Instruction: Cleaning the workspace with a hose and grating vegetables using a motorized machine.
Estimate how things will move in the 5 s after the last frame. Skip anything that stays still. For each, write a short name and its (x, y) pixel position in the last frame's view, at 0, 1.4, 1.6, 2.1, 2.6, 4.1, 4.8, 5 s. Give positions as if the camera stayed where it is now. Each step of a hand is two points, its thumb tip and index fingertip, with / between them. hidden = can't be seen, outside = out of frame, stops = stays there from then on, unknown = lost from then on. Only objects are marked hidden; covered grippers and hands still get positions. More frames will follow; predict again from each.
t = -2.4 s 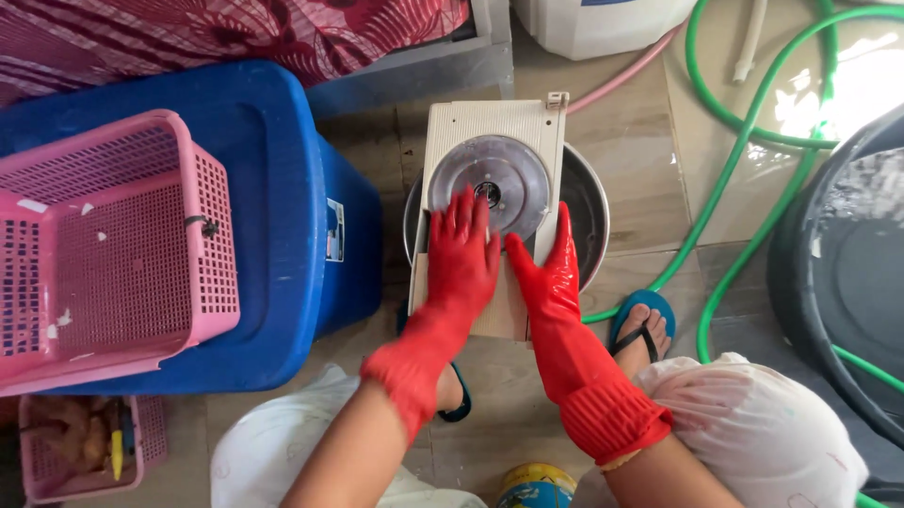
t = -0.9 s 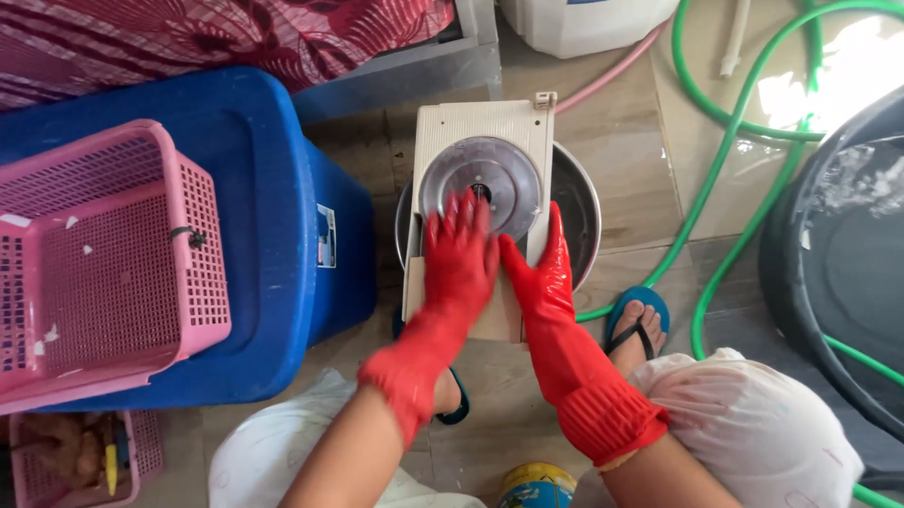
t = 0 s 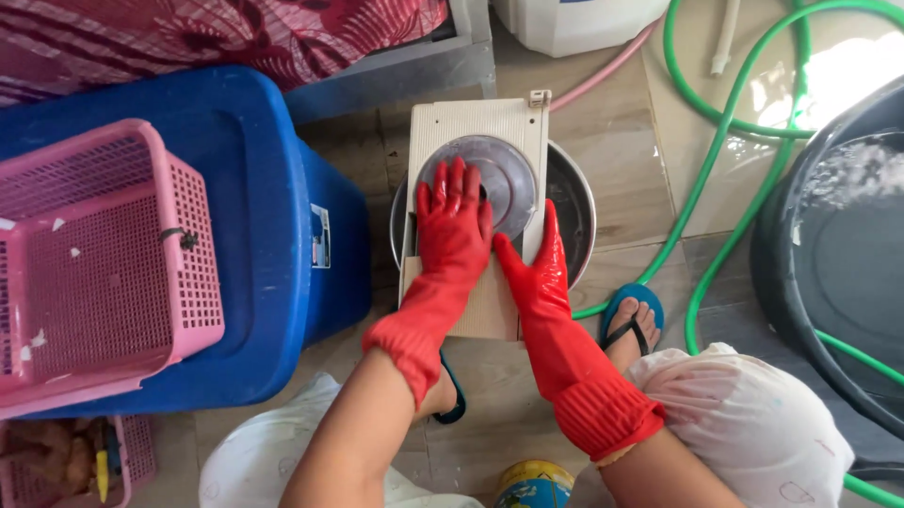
left hand: (489, 204)/(475, 165) (494, 203)/(485, 163) (495, 257)/(486, 215) (493, 251)/(478, 208) (494, 254)/(481, 211) (455, 207)/(456, 183) (459, 211)/(460, 180) (459, 213)/(461, 183)
right hand: (496, 239)/(550, 201) (497, 237)/(552, 198) (495, 237)/(549, 198) (494, 237)/(548, 198) (493, 236)/(547, 199) (526, 220)/(553, 215) (564, 236)/(581, 240) (524, 169)/(543, 182)

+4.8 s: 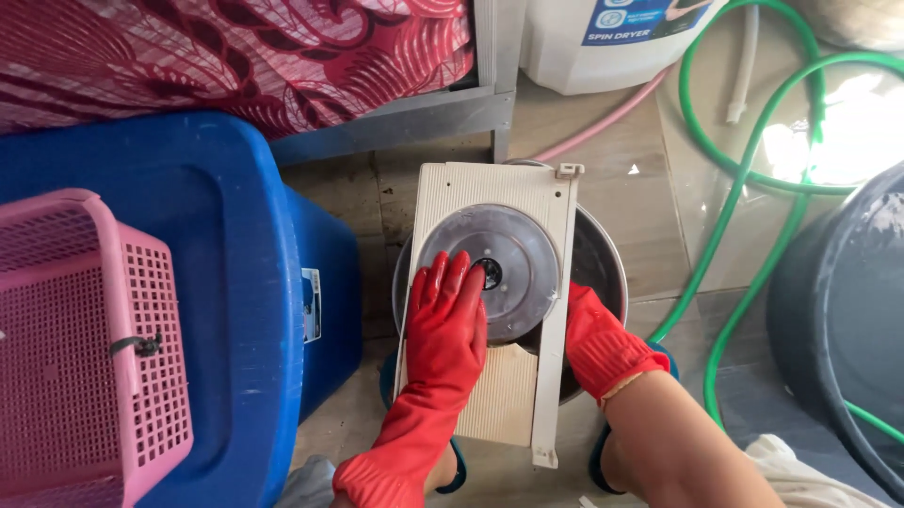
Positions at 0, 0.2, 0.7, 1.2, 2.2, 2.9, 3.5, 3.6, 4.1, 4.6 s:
left hand: (483, 303)/(485, 266) (484, 305)/(486, 269) (487, 304)/(488, 271) (486, 304)/(488, 272) (487, 301)/(489, 267) (487, 310)/(466, 272) (511, 436)/(531, 410) (498, 427)/(525, 411) (820, 471)/(884, 397) (505, 365)/(476, 331)
right hand: (585, 307)/(600, 306) (549, 240)/(564, 248) (571, 257)/(573, 268) (585, 257)/(560, 258) (594, 265)/(571, 265) (590, 289)/(584, 301) (547, 430)/(586, 364) (551, 474)/(588, 383) (802, 349)/(773, 278) outside

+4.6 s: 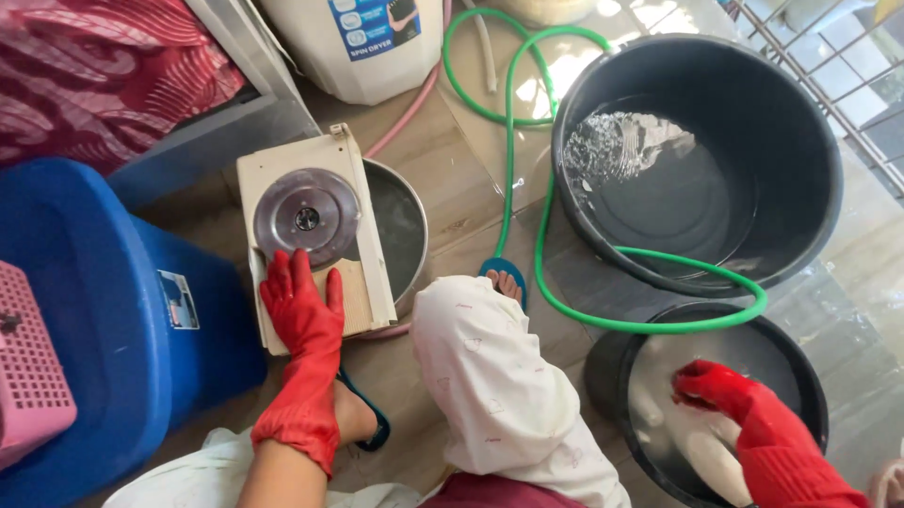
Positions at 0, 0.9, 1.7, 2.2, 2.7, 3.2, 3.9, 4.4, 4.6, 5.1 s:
long peeled white cassava root: hidden (723, 331) (853, 344) (500, 141) (240, 245) (289, 244) (265, 231) (277, 253) (268, 236) (264, 226)
left hand: (335, 272)/(302, 252) (340, 264)/(306, 245) (341, 264)/(306, 246) (420, 211)/(367, 146) (273, 226)/(257, 210) (333, 243)/(296, 246) (313, 226)/(278, 223) (317, 237)/(288, 232) (311, 227)/(284, 222) (308, 220)/(272, 217)
right hand: (680, 385)/(668, 380) (686, 317)/(671, 315) (832, 253)/(785, 248) (560, 52)/(536, 63) (357, 211)/(377, 196) (334, 222)/(374, 211) (339, 236)/(378, 207) (331, 231)/(376, 207) (326, 228)/(374, 205) (335, 233)/(377, 194)

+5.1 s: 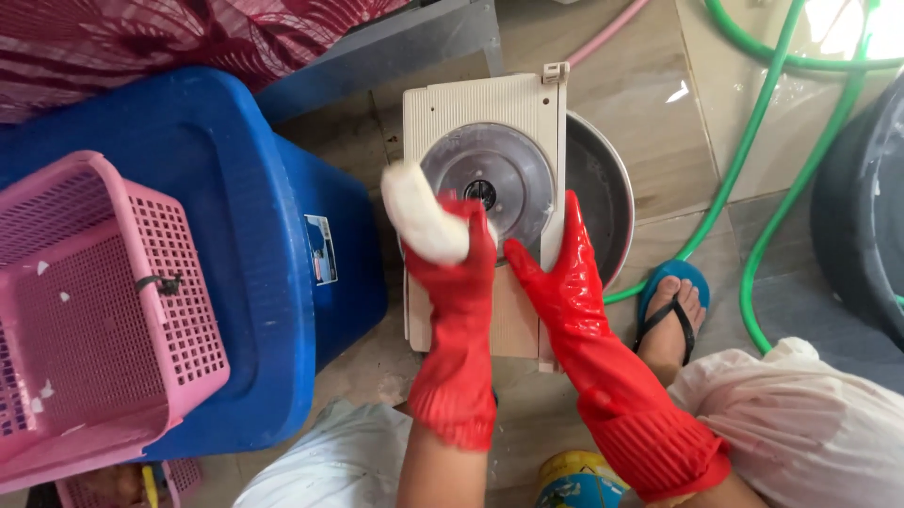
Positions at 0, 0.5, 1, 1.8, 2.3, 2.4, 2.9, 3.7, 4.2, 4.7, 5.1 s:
long peeled white cassava root: (425, 216) (424, 200) (423, 197) (429, 218) (433, 195) (438, 213) (431, 229) (434, 176) (431, 186) (433, 186) (439, 207)
left hand: (479, 215)/(436, 207) (488, 204)/(449, 196) (478, 195)/(442, 186) (484, 210)/(447, 204) (496, 204)/(449, 198) (494, 216)/(451, 208) (488, 227)/(449, 220) (477, 183)/(436, 177) (477, 193)/(438, 191) (478, 190)/(438, 188) (486, 204)/(444, 201)

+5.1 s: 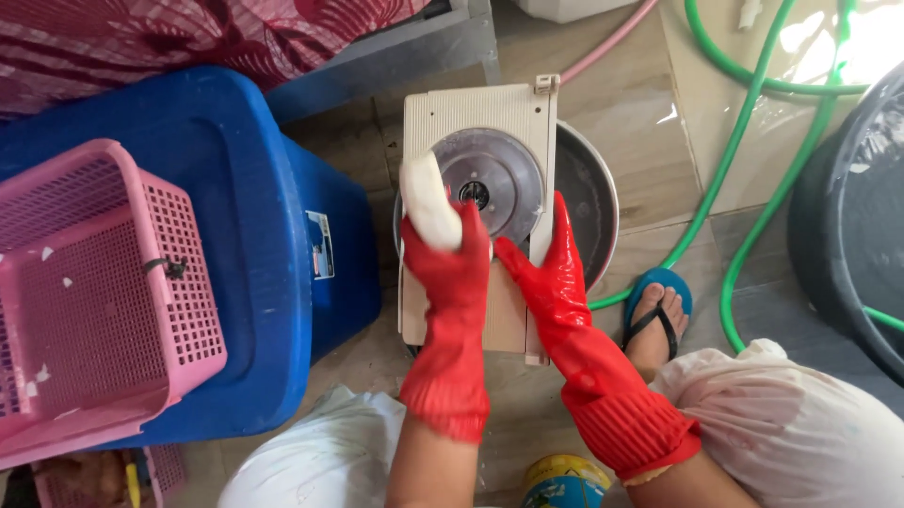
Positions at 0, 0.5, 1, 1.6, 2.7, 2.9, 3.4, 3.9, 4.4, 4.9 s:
long peeled white cassava root: (429, 205) (432, 187) (427, 185) (431, 189) (433, 259) (431, 175) (431, 168) (423, 168) stops
left hand: (474, 203)/(435, 199) (476, 188)/(437, 185) (472, 183)/(433, 183) (471, 192)/(431, 186) (479, 246)/(442, 242) (479, 183)/(439, 179) (477, 178)/(437, 176) (468, 180)/(431, 178) stops

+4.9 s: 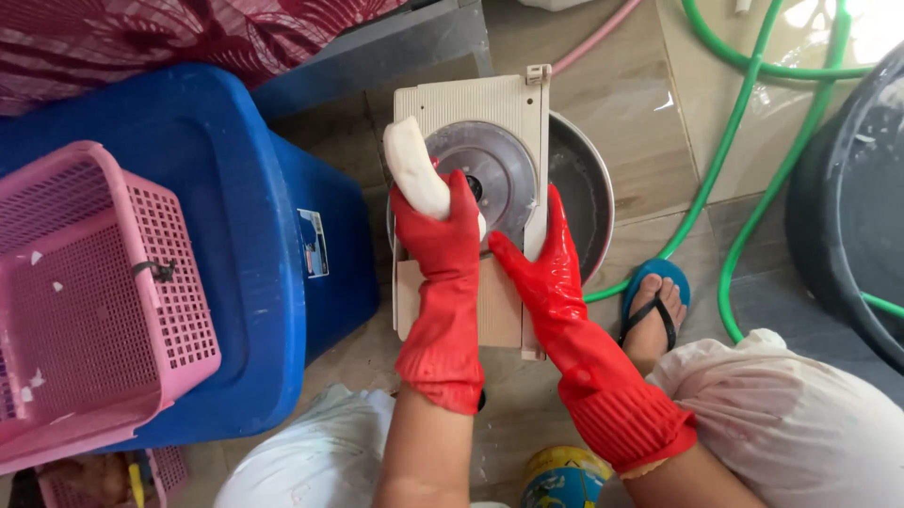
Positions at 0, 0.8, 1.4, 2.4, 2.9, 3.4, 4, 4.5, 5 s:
long peeled white cassava root: (417, 172) (422, 227) (422, 174) (418, 167) (419, 164) (422, 165) (424, 192) (422, 201) (423, 210)
left hand: (462, 181)/(422, 177) (466, 227)/(428, 224) (470, 181)/(430, 178) (468, 180)/(426, 178) (465, 179)/(423, 176) (473, 175)/(428, 172) (470, 200)/(431, 196) (469, 206)/(431, 201) (466, 213)/(430, 207)

